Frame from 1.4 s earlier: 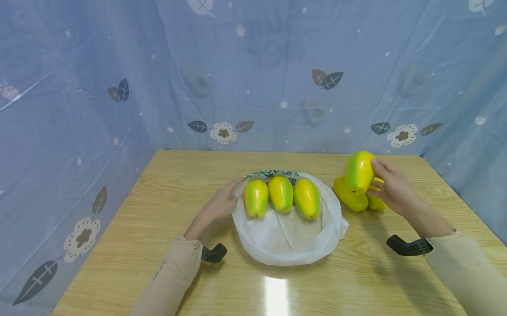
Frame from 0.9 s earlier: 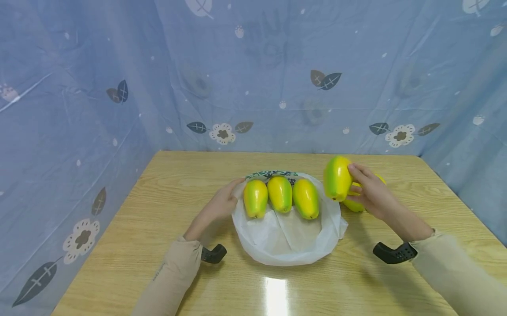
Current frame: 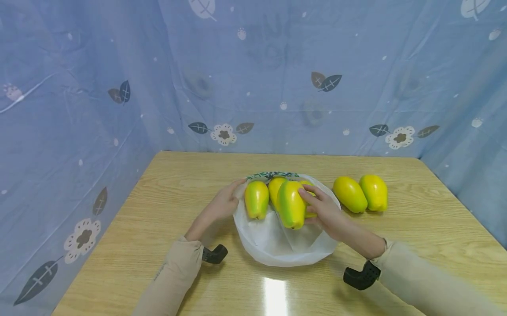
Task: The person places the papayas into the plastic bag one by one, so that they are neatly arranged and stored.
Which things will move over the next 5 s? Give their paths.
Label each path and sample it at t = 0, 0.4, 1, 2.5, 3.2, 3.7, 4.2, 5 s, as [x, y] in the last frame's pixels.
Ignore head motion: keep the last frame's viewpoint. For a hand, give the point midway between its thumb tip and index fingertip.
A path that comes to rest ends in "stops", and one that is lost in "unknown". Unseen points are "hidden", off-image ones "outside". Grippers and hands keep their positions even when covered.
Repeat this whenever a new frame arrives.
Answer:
yellow-green papaya: [292, 205] [274, 217] [267, 229] [267, 237] stops
right hand: [303, 188] [284, 198] [276, 210] [285, 212] [328, 187] [359, 176] [390, 172] [403, 179]

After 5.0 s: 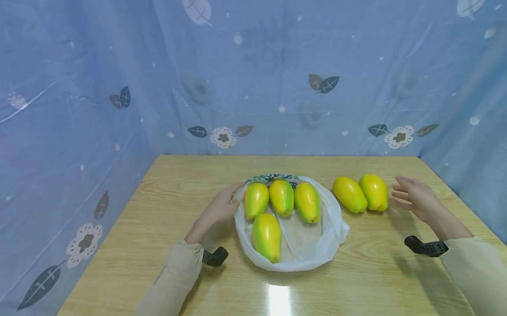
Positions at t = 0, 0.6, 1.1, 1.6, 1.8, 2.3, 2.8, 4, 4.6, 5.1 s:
yellow-green papaya: [374, 192] [374, 192] [373, 192] [378, 187] [379, 182] [362, 179] [340, 187] [295, 230] [290, 233] [289, 235]
right hand: [402, 177] [387, 182] [385, 181] [393, 177] [394, 173] [377, 168] [354, 175] [304, 214] [298, 219] [299, 217]

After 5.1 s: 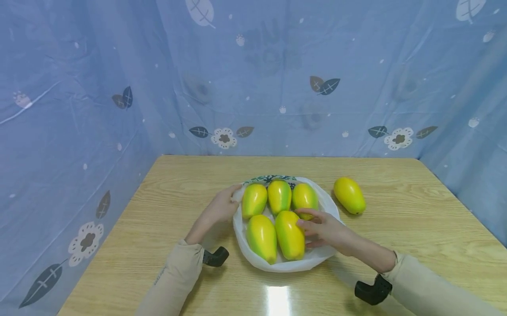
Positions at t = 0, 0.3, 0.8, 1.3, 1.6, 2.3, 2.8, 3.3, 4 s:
yellow-green papaya: [349, 196] [349, 196] [349, 196] [349, 196] [350, 196] [352, 191] [336, 182] [316, 204] [319, 226]
right hand: [300, 217] [315, 209] [343, 187] [364, 177] [356, 182] [359, 179] [348, 171] [328, 190] [326, 211]

